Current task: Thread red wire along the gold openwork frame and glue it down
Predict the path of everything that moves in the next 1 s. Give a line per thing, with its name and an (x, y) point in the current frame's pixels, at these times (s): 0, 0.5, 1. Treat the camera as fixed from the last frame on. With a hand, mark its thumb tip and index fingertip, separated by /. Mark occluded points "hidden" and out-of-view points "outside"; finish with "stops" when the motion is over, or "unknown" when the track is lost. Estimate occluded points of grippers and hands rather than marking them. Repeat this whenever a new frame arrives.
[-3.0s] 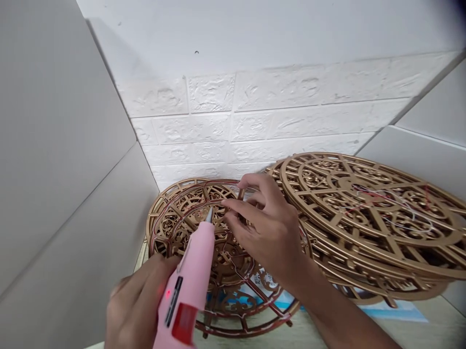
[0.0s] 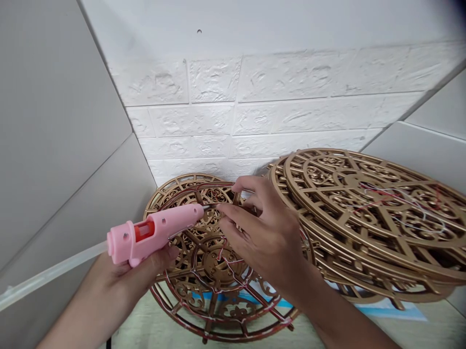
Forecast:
left hand: (171, 244)/(145, 280) (169, 237)/(166, 255) (168, 244)/(134, 283)

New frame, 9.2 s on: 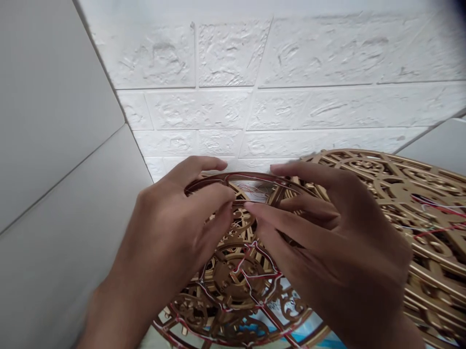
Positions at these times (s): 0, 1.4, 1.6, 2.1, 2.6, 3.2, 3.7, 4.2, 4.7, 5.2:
round gold openwork frame with red wire: (239, 273) (245, 272) (246, 271) (241, 274) (241, 275) (241, 273) (241, 274) (238, 278) (237, 292) (244, 294)
left hand: (222, 198)/(231, 206) (236, 207)/(242, 221) (235, 205)/(242, 220) (233, 208)/(245, 218) (230, 209)/(241, 223) (234, 208)/(238, 229) (232, 208)/(240, 226) (215, 184)/(222, 182) (196, 184)/(203, 195) (184, 172)/(179, 179)
right hand: (260, 208)/(249, 209) (264, 209)/(249, 208) (262, 210)/(250, 212) (265, 213)/(250, 216) (267, 207)/(254, 219) (263, 209)/(249, 213) (264, 207)/(253, 215) (260, 209)/(250, 209) (313, 207)/(298, 209) unknown

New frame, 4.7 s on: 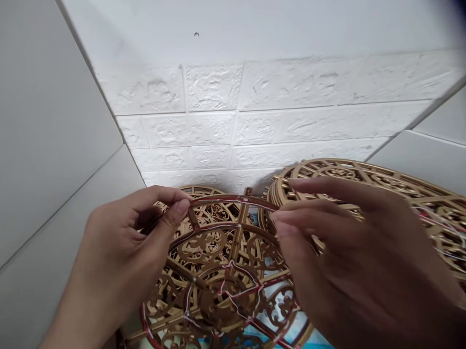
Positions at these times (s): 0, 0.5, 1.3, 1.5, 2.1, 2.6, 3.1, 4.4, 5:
round gold openwork frame with red wire: (223, 294) (230, 296) (232, 318) (228, 317) (232, 295) (231, 265) (226, 270) (202, 258) (218, 275)
left hand: (187, 201)/(194, 211) (177, 192)/(174, 197) (227, 221)/(228, 199) (231, 221)/(232, 221) (199, 196)/(192, 205) (170, 174)/(165, 183) (166, 174)/(157, 161) (171, 180)/(159, 157) (177, 187)/(165, 183)
right hand: (284, 217)/(270, 220) (333, 203)/(348, 141) (272, 216)/(248, 226) (266, 214)/(248, 219) (283, 202)/(275, 184) (299, 191)/(295, 173) (283, 191)/(270, 192) (288, 194)/(275, 187) (285, 200)/(263, 194)

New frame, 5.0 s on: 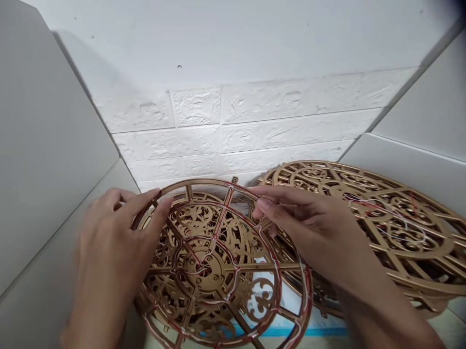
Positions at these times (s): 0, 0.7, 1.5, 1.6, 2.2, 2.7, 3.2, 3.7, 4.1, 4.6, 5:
round gold openwork frame with red wire: (207, 269) (214, 298) (216, 290) (216, 291) (217, 283) (216, 279) (218, 277) (217, 279) (216, 290) stops
left hand: (169, 196)/(160, 193) (195, 211)/(198, 219) (184, 202)/(185, 209) (183, 201)/(184, 209) (181, 197)/(182, 205) (180, 198)/(183, 205) (179, 193)/(182, 202) (184, 198)/(186, 206) (191, 202)/(196, 208) (191, 204)/(197, 210) (192, 205)/(195, 214)
right hand: (259, 202)/(242, 198) (247, 214)/(243, 222) (270, 198)/(259, 196) (273, 197)/(262, 198) (257, 202)/(254, 201) (258, 200)/(256, 205) (245, 217)/(233, 215) (237, 226)/(216, 218) (232, 228)/(219, 237) (222, 236)/(208, 232) (228, 237)/(205, 226)

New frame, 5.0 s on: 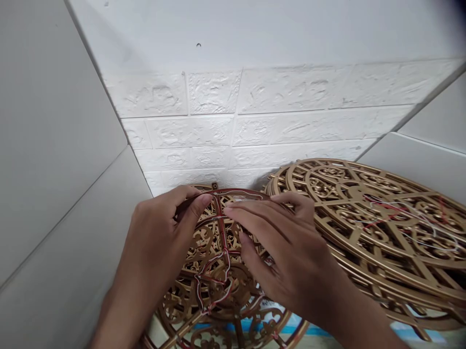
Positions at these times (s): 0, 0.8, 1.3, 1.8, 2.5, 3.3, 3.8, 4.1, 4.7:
round gold openwork frame with red wire: (229, 282) (231, 277) (232, 259) (232, 262) (236, 268) (237, 268) (237, 263) stops
left hand: (206, 195)/(208, 205) (215, 198)/(215, 202) (184, 187)/(171, 180) (184, 187)/(181, 195) (193, 191)/(189, 199) (195, 190)/(189, 198) (200, 193)/(194, 199) stops
right hand: (244, 230)/(221, 217) (236, 226)/(217, 217) (273, 201)/(262, 188) (280, 199)/(276, 197) (270, 202)/(264, 210) (272, 202)/(264, 209) (270, 206)/(259, 208) (268, 208)/(252, 205) (264, 207)/(248, 205)

